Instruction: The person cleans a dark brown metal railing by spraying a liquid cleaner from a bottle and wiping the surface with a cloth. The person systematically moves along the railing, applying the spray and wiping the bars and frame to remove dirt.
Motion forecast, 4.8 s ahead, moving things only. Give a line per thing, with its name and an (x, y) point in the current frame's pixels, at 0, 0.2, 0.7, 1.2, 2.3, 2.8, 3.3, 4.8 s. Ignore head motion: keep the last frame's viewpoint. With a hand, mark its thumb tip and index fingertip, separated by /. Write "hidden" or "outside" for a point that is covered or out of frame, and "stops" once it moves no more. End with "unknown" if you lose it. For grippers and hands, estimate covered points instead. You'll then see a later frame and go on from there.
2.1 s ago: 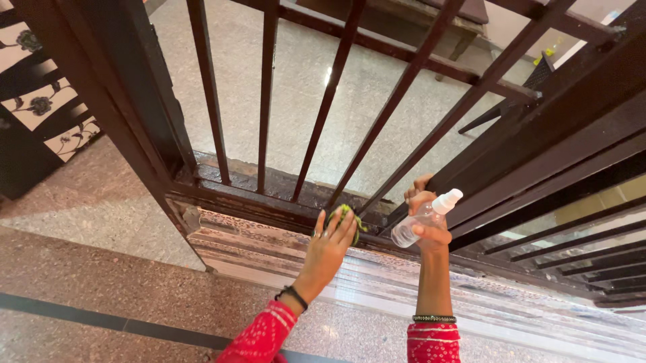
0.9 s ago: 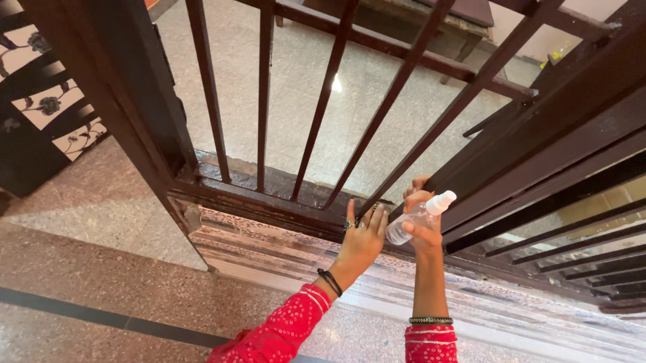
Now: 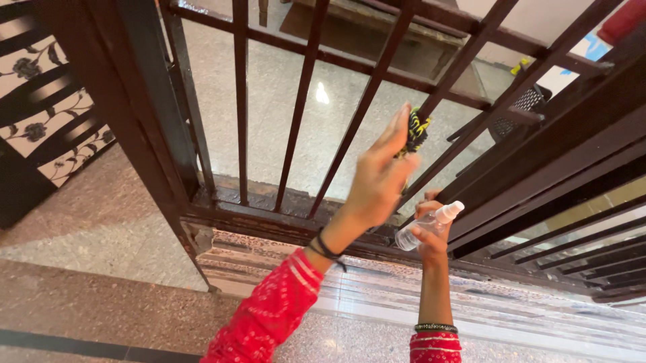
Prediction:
yellow and black striped cloth: (413, 134) (410, 140) (389, 177) (366, 207) (373, 126) (346, 174) (330, 202) (302, 160)
left hand: (406, 149)/(404, 111) (414, 142)/(412, 117) (404, 172)/(387, 161) (377, 206)/(362, 200) (383, 127)/(366, 104) (354, 169)/(339, 165) (337, 200)/(323, 195) (309, 159)/(297, 139)

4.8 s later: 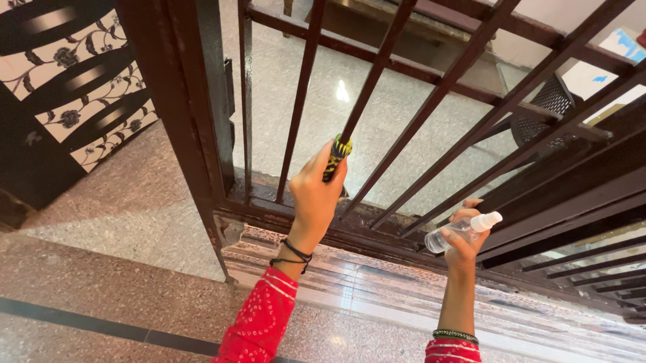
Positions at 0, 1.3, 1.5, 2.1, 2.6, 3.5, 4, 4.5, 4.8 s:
yellow and black striped cloth: (337, 159) (302, 80) (314, 92) (294, 167) (287, 177) (473, 151) (452, 164) (469, 137) (483, 151)
left hand: (344, 159)/(333, 138) (317, 101)/(289, 67) (321, 98)/(304, 69) (299, 161)/(290, 150) (291, 184)/(285, 169) (472, 186)/(465, 141) (463, 169)/(432, 172) (458, 153)/(457, 119) (487, 180)/(465, 130)

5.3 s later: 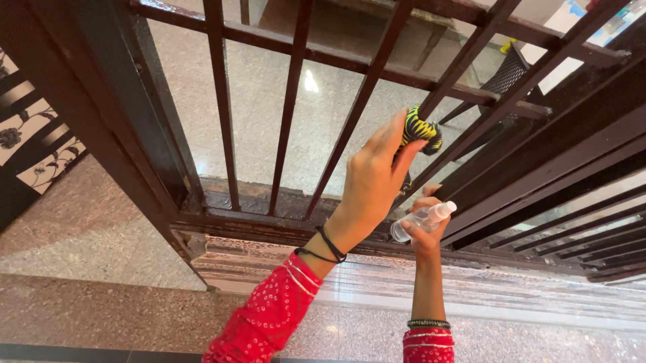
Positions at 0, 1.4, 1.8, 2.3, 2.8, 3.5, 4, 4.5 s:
clear spray bottle with white nozzle: (422, 222) (421, 221) (421, 222) (442, 211) (433, 215) (434, 214) (425, 218) (423, 219)
yellow and black striped cloth: (420, 133) (348, 213) (383, 192) (482, 122) (471, 129) (433, 161) (411, 195) (412, 192)
left hand: (423, 140)/(408, 105) (347, 225)/(335, 212) (386, 209)/(372, 195) (478, 144)/(468, 118) (462, 147)/(452, 122) (433, 184)/(417, 168) (390, 201)/(402, 173) (409, 194)/(405, 179)
right hand: (406, 226)/(415, 210) (406, 225)/(414, 209) (407, 227)/(417, 209) (410, 221)/(419, 190) (410, 223)/(418, 194) (412, 222)/(417, 202) (412, 225)/(419, 212) (410, 226)/(417, 211)

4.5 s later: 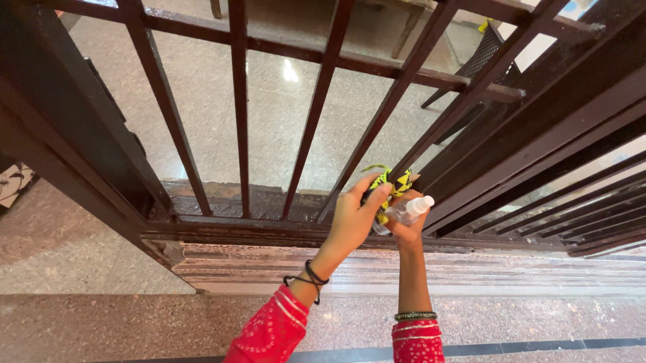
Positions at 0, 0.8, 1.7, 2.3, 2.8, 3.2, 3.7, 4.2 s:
yellow and black striped cloth: (390, 189) (380, 198) (378, 205) (358, 205) (342, 215) (338, 213) (336, 215) (315, 235)
left hand: (386, 191)/(382, 175) (371, 210)/(369, 191) (366, 220)/(367, 197) (353, 228)/(352, 206) (339, 235)/(342, 217) (344, 225)/(347, 205) (340, 231)/(347, 208) (305, 244)/(308, 224)

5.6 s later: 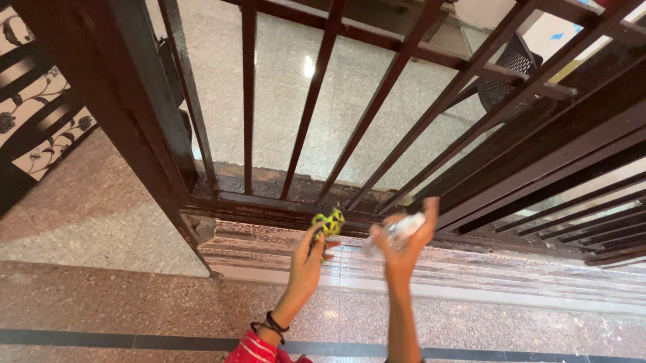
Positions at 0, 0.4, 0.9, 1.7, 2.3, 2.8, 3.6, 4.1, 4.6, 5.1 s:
clear spray bottle with white nozzle: (398, 232) (318, 282) (293, 295) (235, 202) (254, 190) (257, 188) (258, 189) (259, 188) (257, 189) (249, 189)
yellow and black striped cloth: (327, 226) (327, 271) (382, 254) (396, 205) (394, 206) (396, 209) (337, 201) (332, 202) (297, 206) (289, 208)
left hand: (322, 238)/(327, 223) (302, 261)/(328, 255) (271, 284)/(312, 251) (253, 201)/(231, 153) (261, 204)/(259, 176) (263, 201)/(259, 173) (263, 202)/(261, 175) (263, 203)/(261, 175) (261, 206)/(260, 174) (253, 210)/(263, 178)
right hand: (373, 229)/(432, 199) (341, 279)/(331, 256) (387, 260)/(392, 252) (394, 226)/(400, 199) (387, 223)/(398, 200) (385, 224)/(402, 204) (335, 217)/(342, 187) (332, 219)/(345, 190) (307, 225)/(309, 191) (303, 223)/(308, 183)

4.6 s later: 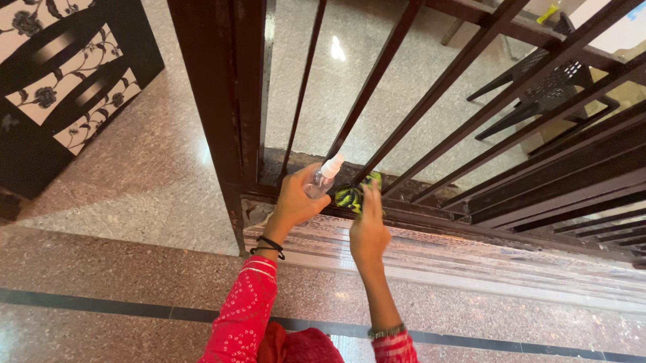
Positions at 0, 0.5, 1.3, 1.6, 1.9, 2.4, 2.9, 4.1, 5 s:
clear spray bottle with white nozzle: (323, 178) (318, 178) (308, 177) (309, 177) (310, 179) (259, 208) (277, 209) (312, 186) (308, 178)
yellow and black striped cloth: (356, 196) (347, 197) (328, 190) (328, 183) (327, 188) (296, 196) (289, 184) (329, 198) (376, 191)
left hand: (327, 194)/(326, 163) (321, 199)/(331, 167) (318, 199)/(323, 164) (318, 200)/(325, 166) (319, 200)/(323, 178) (278, 212)/(278, 180) (290, 211)/(286, 177) (317, 198)/(317, 179) (319, 202)/(320, 177)
right hand: (365, 214)/(371, 182) (359, 213)/(368, 174) (331, 201)/(336, 172) (328, 192)/(337, 163) (328, 199)/(342, 164) (316, 213)/(315, 181) (294, 194)/(297, 164) (298, 202)/(305, 186) (386, 205)/(382, 201)

